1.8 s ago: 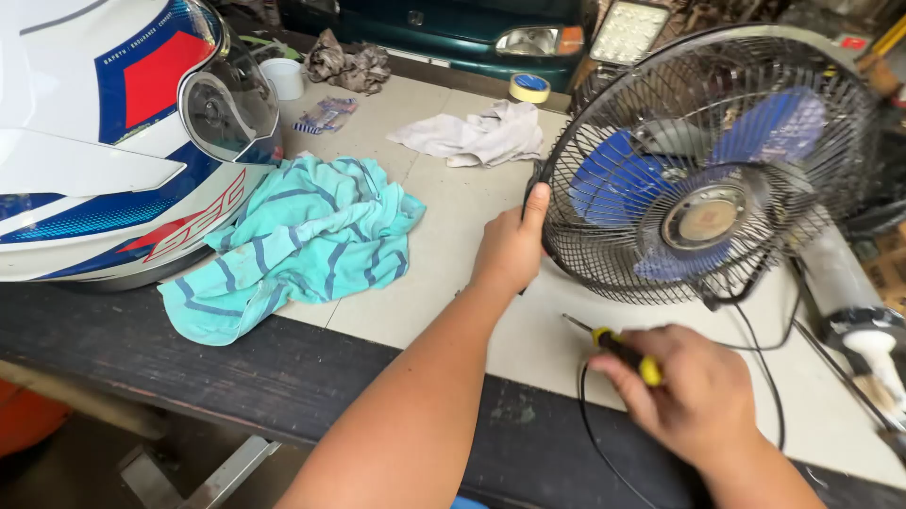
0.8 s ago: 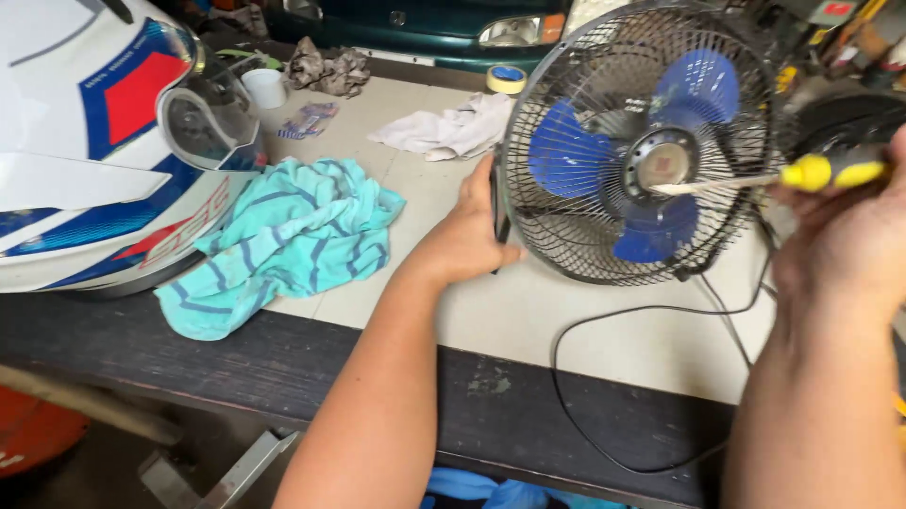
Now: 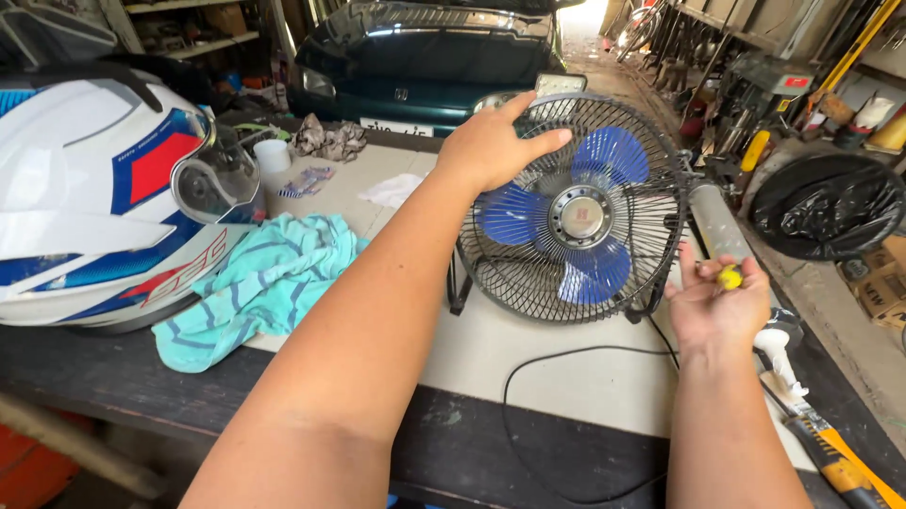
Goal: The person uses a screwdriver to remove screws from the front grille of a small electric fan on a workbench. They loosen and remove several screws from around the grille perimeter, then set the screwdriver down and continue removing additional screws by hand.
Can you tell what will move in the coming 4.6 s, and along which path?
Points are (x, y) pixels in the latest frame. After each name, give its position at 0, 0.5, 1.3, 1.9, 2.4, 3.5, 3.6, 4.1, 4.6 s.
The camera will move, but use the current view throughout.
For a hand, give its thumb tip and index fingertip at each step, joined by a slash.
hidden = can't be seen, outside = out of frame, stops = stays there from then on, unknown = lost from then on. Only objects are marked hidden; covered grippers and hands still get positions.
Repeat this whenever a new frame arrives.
small electric fan with blue blades: (572, 209) (576, 218) (567, 205) (564, 201) (565, 201) (560, 199) stops
yellow and black screwdriver: (725, 277) (691, 283) (523, 188) (499, 204) (497, 209) (476, 210) (473, 212) (465, 211) (474, 207)
left hand: (569, 144)/(527, 89) (565, 130)/(525, 110) (497, 311)/(443, 188) (472, 263)/(465, 279) (464, 248)/(470, 276) (466, 255)/(469, 274) stops
right hand: (750, 259)/(728, 260) (727, 266)/(716, 270) (507, 193)/(545, 147) (476, 209)/(511, 167) (479, 210)/(512, 173) (472, 217)/(480, 177) (477, 215)/(472, 180) (469, 214)/(458, 178) (482, 202)/(480, 172)

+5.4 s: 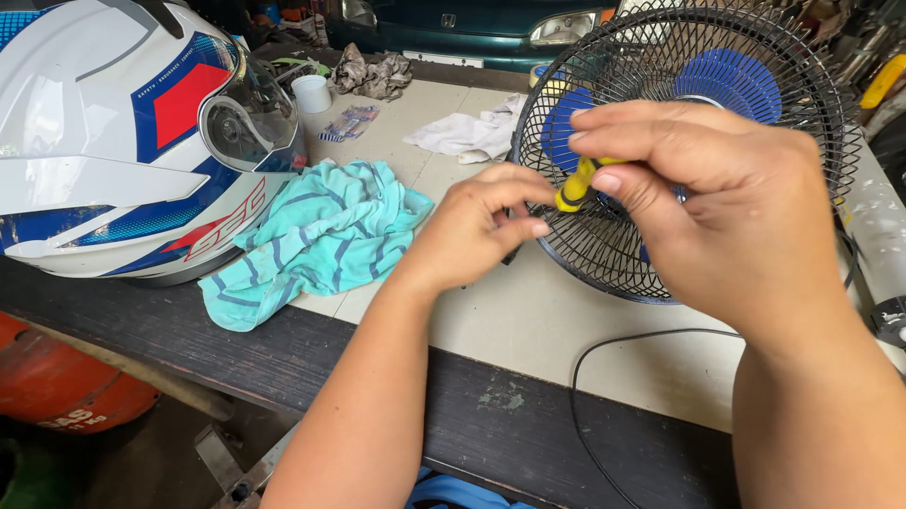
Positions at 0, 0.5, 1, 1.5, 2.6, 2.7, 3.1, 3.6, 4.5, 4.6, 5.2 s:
left hand: (540, 231)/(551, 198) (560, 224)/(565, 195) (562, 221)/(569, 170) (566, 216)/(572, 174) (566, 221)/(564, 194) (570, 224)/(571, 186) (568, 223)/(570, 186) (569, 218)/(561, 174) (567, 217)/(561, 178) (563, 220)/(569, 175) (565, 221)/(572, 181)
right hand: (598, 165)/(589, 139) (587, 168)/(584, 130) (588, 169)/(562, 128) (599, 169)/(580, 130) (587, 180)/(585, 128) (591, 180)/(568, 137) (570, 187)/(566, 132) (567, 191)/(556, 123) (558, 198)/(563, 129) (572, 197)/(559, 131) (589, 202)/(568, 161)

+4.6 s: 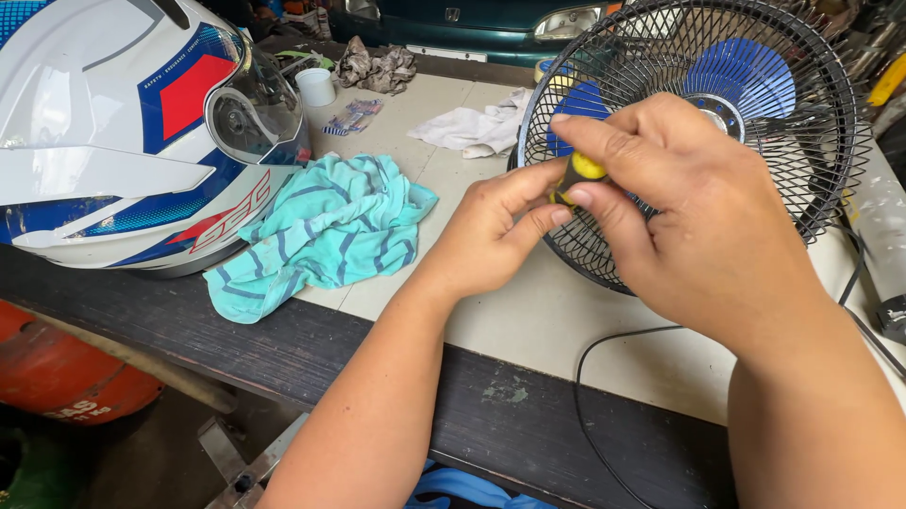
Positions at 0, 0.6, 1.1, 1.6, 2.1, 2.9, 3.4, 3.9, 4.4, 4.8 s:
small electric fan with blue blades: (691, 146) (691, 146) (691, 146) (670, 146) (663, 147) stops
yellow and black screwdriver: (575, 175) (579, 193) (589, 190) (721, 112) (628, 145) (575, 174) (573, 174) (570, 174) (567, 175) (563, 180)
left hand: (567, 216)/(574, 170) (569, 217)/(576, 177) (515, 225)/(525, 238) (531, 221)/(533, 233) (531, 216)/(534, 230) stops
right hand: (579, 192)/(567, 125) (596, 197)/(575, 156) (637, 187)/(606, 148) (848, 83)/(824, 77) (662, 122)/(685, 72) (589, 148)/(608, 130) (585, 149)/(599, 132) (584, 149)/(598, 136) (579, 158)/(593, 142) (571, 163)/(584, 147)

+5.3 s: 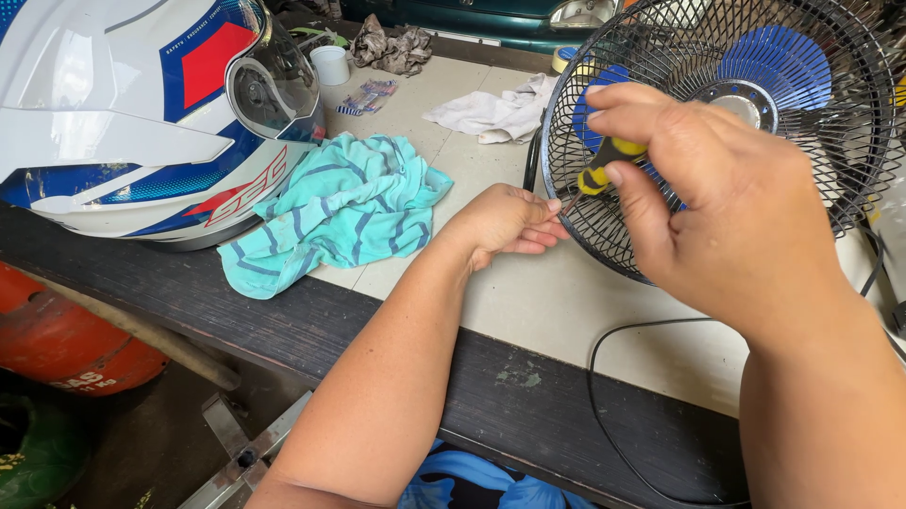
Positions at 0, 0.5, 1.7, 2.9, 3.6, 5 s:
yellow and black screwdriver: (603, 168) (611, 163) (608, 164) (691, 108) (677, 112) (604, 167)
right hand: (608, 168)/(611, 125) (625, 155)/(613, 108) (594, 167)/(624, 115) (773, 66)/(784, 47) (751, 59)/(781, 41) (587, 166)/(627, 128)

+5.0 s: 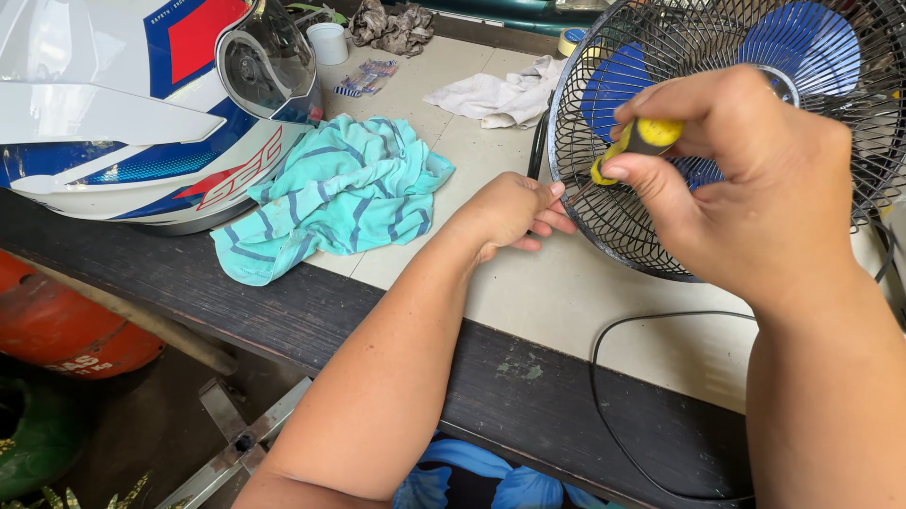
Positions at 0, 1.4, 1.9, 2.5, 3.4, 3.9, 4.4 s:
small electric fan with blue blades: (726, 123) (733, 121) (733, 124) (730, 115) (726, 124) (753, 120) (752, 118)
yellow and black screwdriver: (623, 154) (631, 146) (720, 91) (696, 102) (664, 239) (667, 258) (656, 252)
left hand: (561, 187)/(564, 213) (567, 188)/(557, 192) (562, 216)/(559, 197) (559, 208)/(553, 205) (556, 177)/(559, 204) (583, 186)/(590, 213) (584, 184)/(591, 214)
right hand: (604, 153)/(651, 111) (640, 164)/(623, 146) (826, 50)/(837, 35) (787, 70)/(808, 56) (679, 262)/(705, 229) (677, 282)/(705, 266) (661, 271)/(690, 269)

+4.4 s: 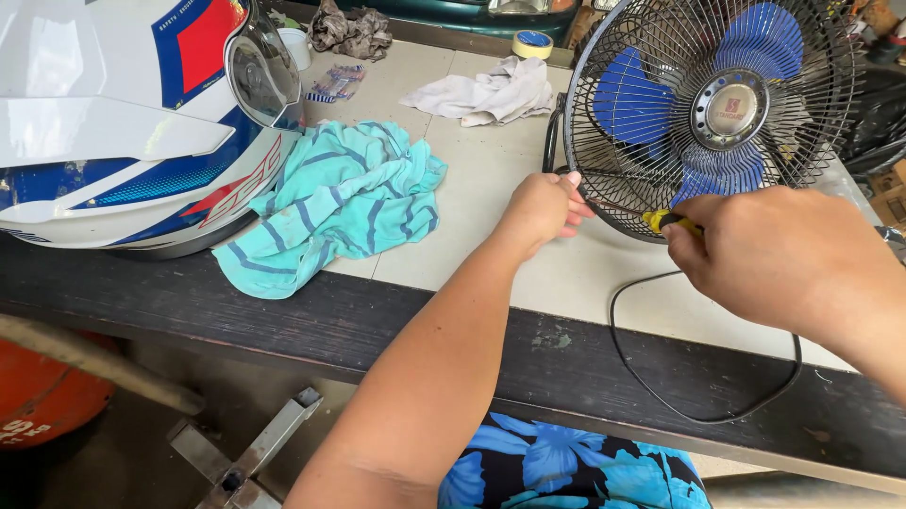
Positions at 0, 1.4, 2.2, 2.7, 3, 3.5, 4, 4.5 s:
yellow and black screwdriver: (665, 221) (666, 218) (637, 203) (650, 211) (656, 216) (656, 224) (632, 242) (589, 235)
left hand: (576, 174)/(582, 200) (575, 173)/(582, 198) (577, 170)/(585, 199) (578, 167)/(584, 196) (578, 169)/(584, 198) (583, 169)/(588, 198) (567, 162)/(573, 192) (567, 175)/(561, 166)
right hand: (676, 234)/(692, 232) (676, 228)/(696, 238) (661, 209)/(677, 208) (669, 233)/(679, 222) (662, 225)/(683, 222) (693, 237)/(680, 219) (603, 224)/(591, 230) (581, 204)/(570, 203)

